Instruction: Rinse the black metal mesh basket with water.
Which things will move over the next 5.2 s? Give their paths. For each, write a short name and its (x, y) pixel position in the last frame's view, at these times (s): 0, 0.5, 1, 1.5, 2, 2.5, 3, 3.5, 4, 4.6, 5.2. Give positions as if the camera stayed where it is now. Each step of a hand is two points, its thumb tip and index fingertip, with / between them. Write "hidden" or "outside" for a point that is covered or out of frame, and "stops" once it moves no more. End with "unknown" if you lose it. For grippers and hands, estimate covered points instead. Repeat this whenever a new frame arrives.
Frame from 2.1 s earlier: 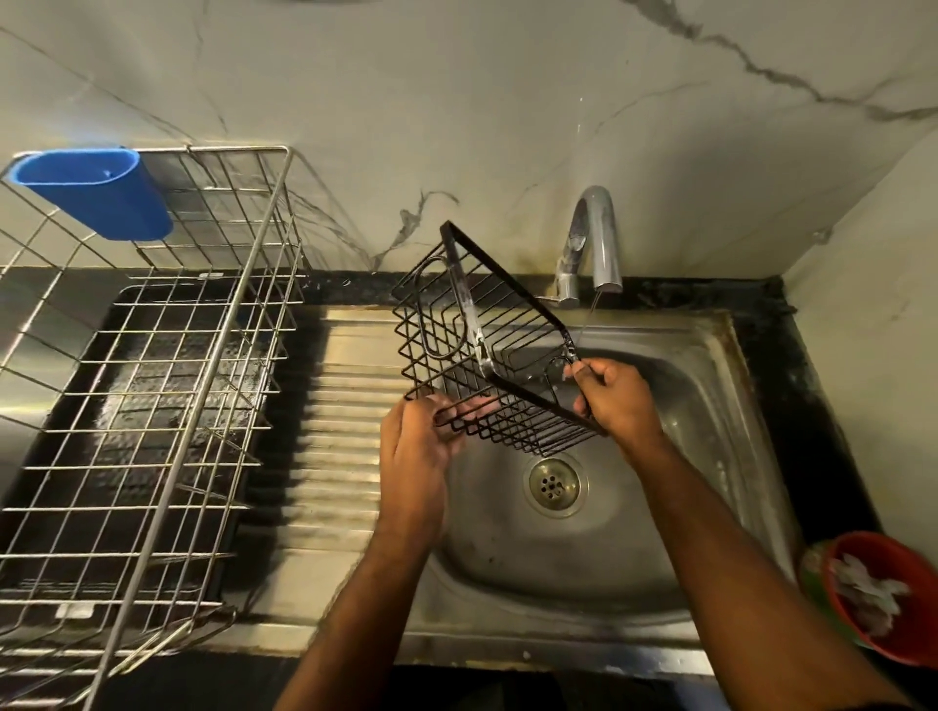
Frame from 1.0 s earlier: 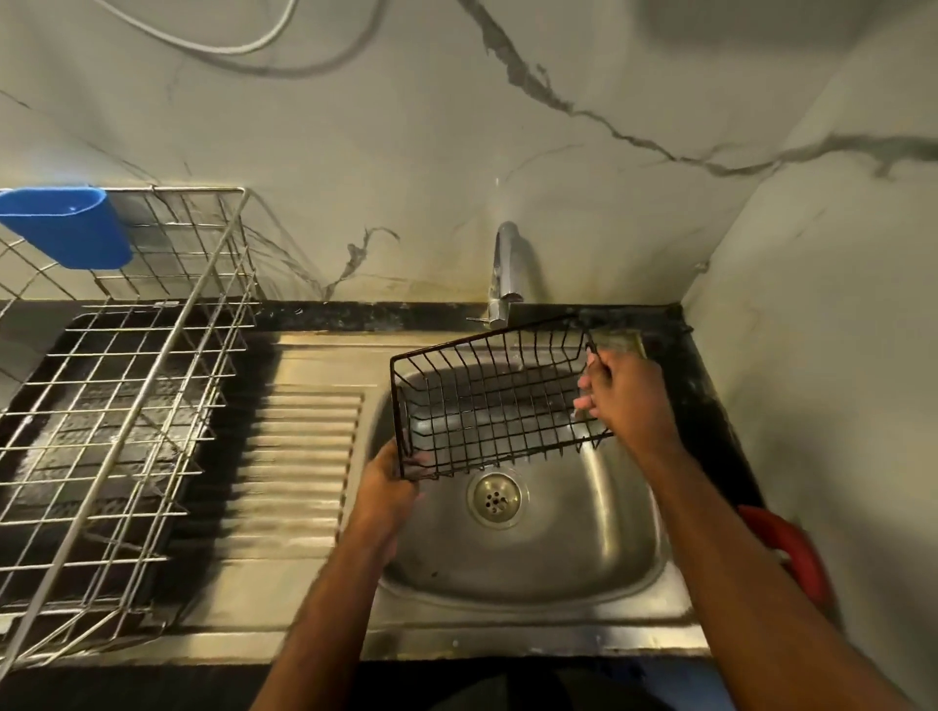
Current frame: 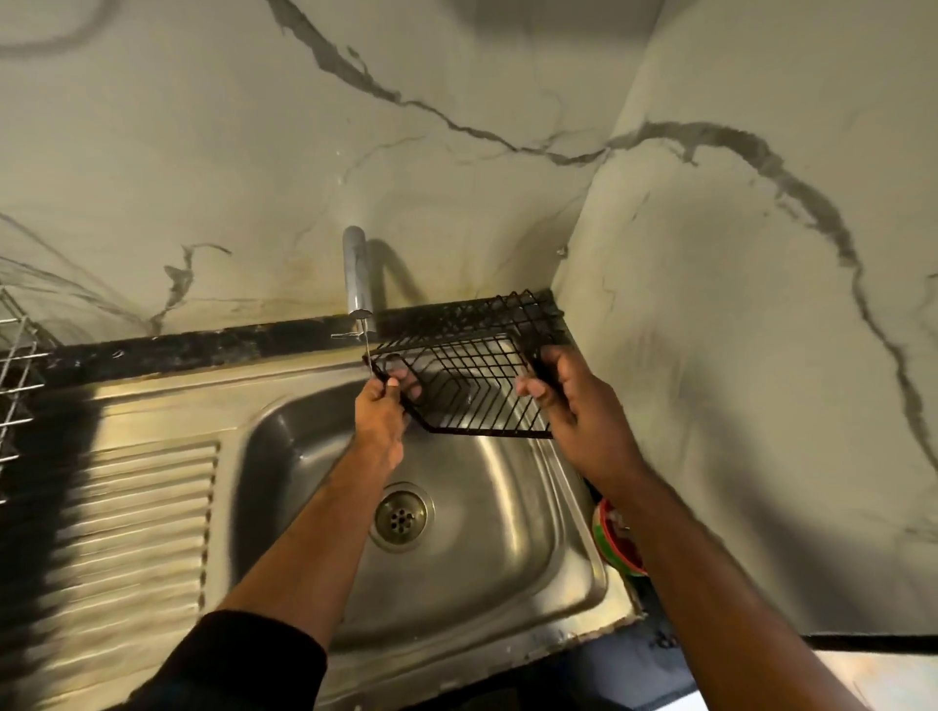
black wire mesh basket: (469, 369) (419, 386) (337, 414) (281, 422) (284, 417) (323, 436) (343, 431) (408, 416) (427, 394) (412, 427) (421, 423)
left hand: (395, 383)/(406, 371) (343, 400)/(337, 386) (201, 438)/(216, 434) (161, 452)/(169, 455) (171, 491)/(173, 460) (210, 516)/(209, 486) (228, 496)/(249, 473) (342, 447)/(336, 427) (364, 433)/(363, 411) (352, 466)/(321, 422) (361, 471)/(334, 420)
right hand: (531, 377)/(532, 361) (506, 420)/(504, 404) (454, 439)/(429, 401) (387, 398)/(384, 404) (391, 413)/(389, 389) (429, 389)/(422, 397) (426, 402)/(434, 383) (467, 402)/(495, 377) (467, 423)/(498, 392) (471, 398)/(483, 403) (499, 386)/(503, 390)

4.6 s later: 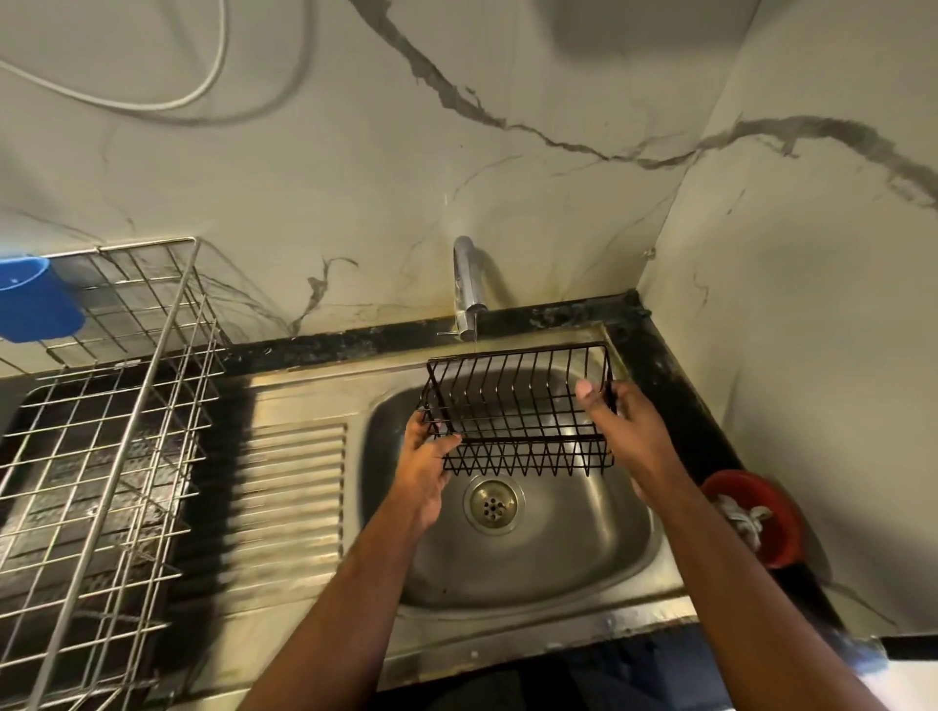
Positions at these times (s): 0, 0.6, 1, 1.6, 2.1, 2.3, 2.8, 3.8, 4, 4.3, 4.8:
black wire mesh basket: (519, 409) (527, 405) (547, 394) (545, 404) (548, 407) (558, 413) (532, 417) (483, 420) (452, 427) (412, 432) (410, 436)
left hand: (464, 444)/(435, 406) (473, 448)/(449, 403) (489, 427)/(472, 383) (480, 433)/(469, 392) (494, 382)/(485, 371) (524, 393)/(493, 367) (511, 400)/(482, 354) (399, 406)/(391, 416) (366, 412)/(360, 429) (322, 435)/(324, 458) (331, 449)/(325, 470)
right hand: (578, 380)/(585, 388) (604, 369)/(603, 377) (623, 365)/(631, 373) (628, 394)/(626, 395) (635, 386)/(632, 399) (617, 416)/(614, 424) (578, 438)/(564, 457) (558, 381)/(552, 383) (520, 383)/(518, 382) (475, 375)/(477, 373) (471, 362)/(482, 345)

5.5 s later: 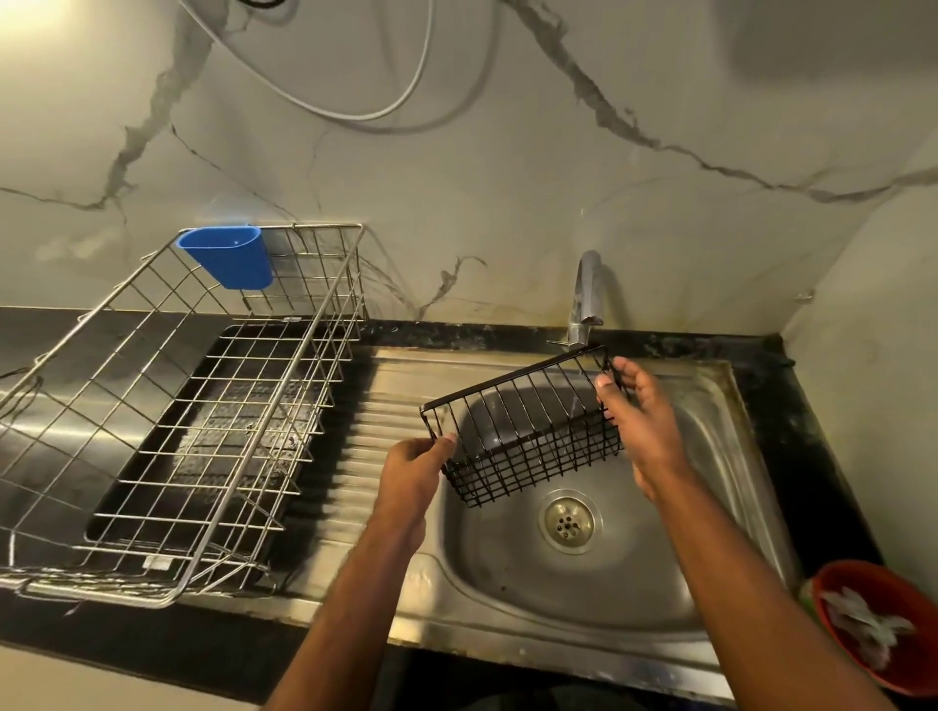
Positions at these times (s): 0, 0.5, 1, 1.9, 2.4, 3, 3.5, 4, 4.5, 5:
black wire mesh basket: (525, 427) (503, 417) (564, 427) (560, 450) (553, 437) (556, 406) (562, 405) (579, 398) (612, 403) (643, 401)
left hand: (452, 433)/(448, 445) (433, 457)/(426, 450) (536, 422)/(525, 388) (532, 392)/(532, 429) (508, 373)/(515, 406) (514, 368)/(521, 400) (514, 373)/(515, 412) (519, 370)/(536, 405) (555, 372)/(570, 354) (589, 361)/(611, 350)
right hand: (598, 380)/(614, 357) (560, 397)/(585, 338) (590, 411)/(619, 351) (623, 402)/(627, 389) (603, 397)/(603, 412) (602, 384)/(598, 388) (612, 379)/(606, 383) (613, 380)/(616, 377) (627, 379)/(643, 384) (662, 389)/(673, 398)

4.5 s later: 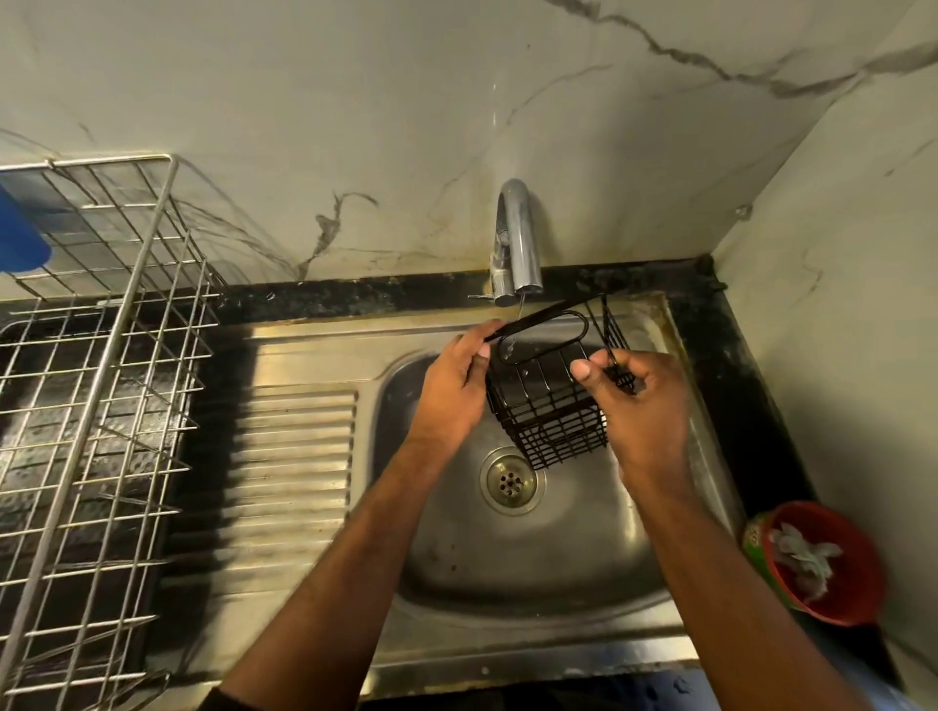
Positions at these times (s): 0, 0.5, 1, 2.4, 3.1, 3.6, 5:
black wire mesh basket: (557, 383) (593, 376) (552, 393) (509, 454) (501, 478) (501, 447) (504, 433)
left hand: (484, 348)/(500, 320) (523, 328)/(548, 312) (488, 340)/(509, 323) (460, 421)/(484, 415) (476, 423)/(489, 421) (500, 414)/(506, 397) (505, 397)/(510, 375)
right hand: (577, 361)/(591, 357) (617, 365)/(629, 372) (584, 365)/(596, 367) (573, 409)/(572, 372) (550, 393)/(528, 391) (539, 408)/(529, 379) (551, 392)/(552, 360)

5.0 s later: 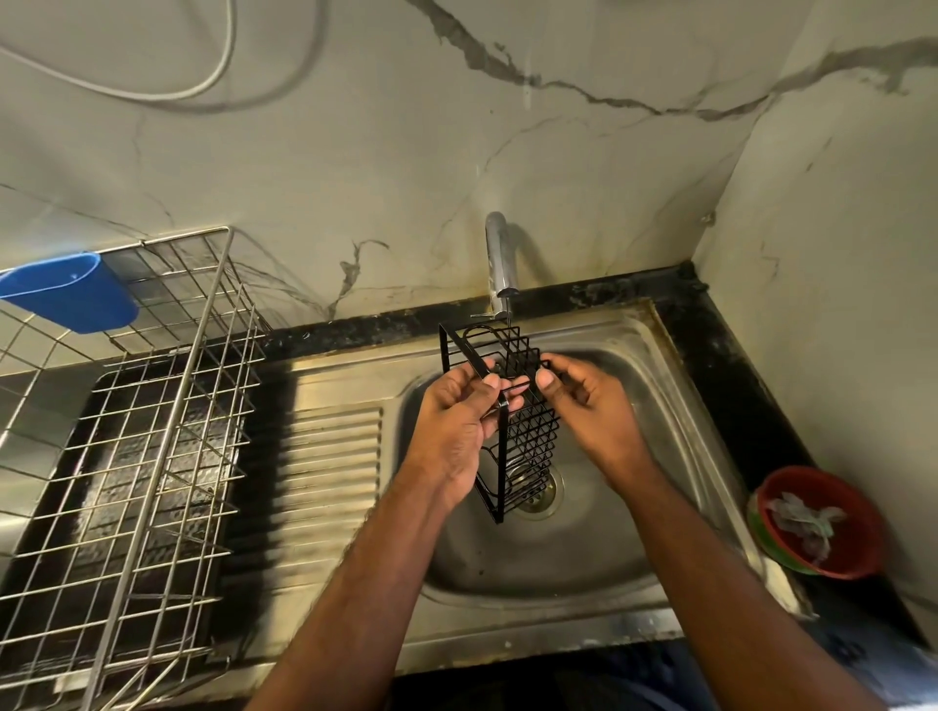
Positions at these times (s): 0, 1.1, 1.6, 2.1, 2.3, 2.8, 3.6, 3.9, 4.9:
black wire mesh basket: (501, 415) (490, 406) (492, 398) (487, 392) (488, 387) (484, 378) (478, 366) (490, 364) (470, 379)
left hand: (497, 381)/(501, 365) (483, 385)/(491, 370) (486, 372)/(494, 358) (478, 370)/(487, 352) (481, 369)/(489, 353) (476, 365)/(483, 346) (507, 371)/(500, 355) (519, 371)/(512, 357) (502, 369)/(493, 356)
right hand: (536, 376)/(539, 353) (526, 378)/(526, 355) (538, 368)/(533, 351) (530, 369)/(530, 350) (532, 366)/(533, 348) (527, 363)/(529, 345) (548, 334)/(532, 329) (562, 337)/(547, 325) (536, 335)/(522, 331)

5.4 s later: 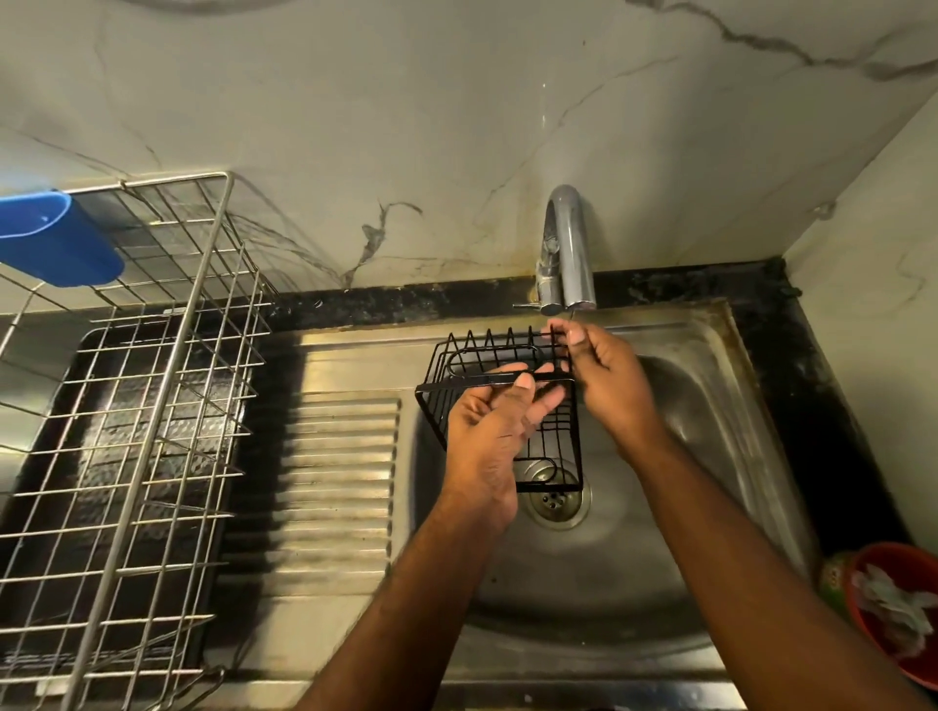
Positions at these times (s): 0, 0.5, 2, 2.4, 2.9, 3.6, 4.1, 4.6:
black wire mesh basket: (506, 405) (493, 421) (553, 440) (517, 434) (528, 449) (493, 435) (517, 436) (525, 432)
left hand: (534, 384)/(521, 381) (477, 378)/(506, 362) (504, 448)/(493, 414) (496, 433)/(519, 433) (534, 449)/(559, 468) (539, 487)/(539, 516) (559, 498)/(543, 528) (569, 494)/(562, 514)
right hand: (571, 329)/(550, 319) (573, 332)/(553, 333) (610, 385)/(600, 368) (560, 370)/(547, 357) (579, 378)/(560, 368) (538, 362)/(513, 352) (555, 376)/(533, 360) (566, 369)/(545, 356)

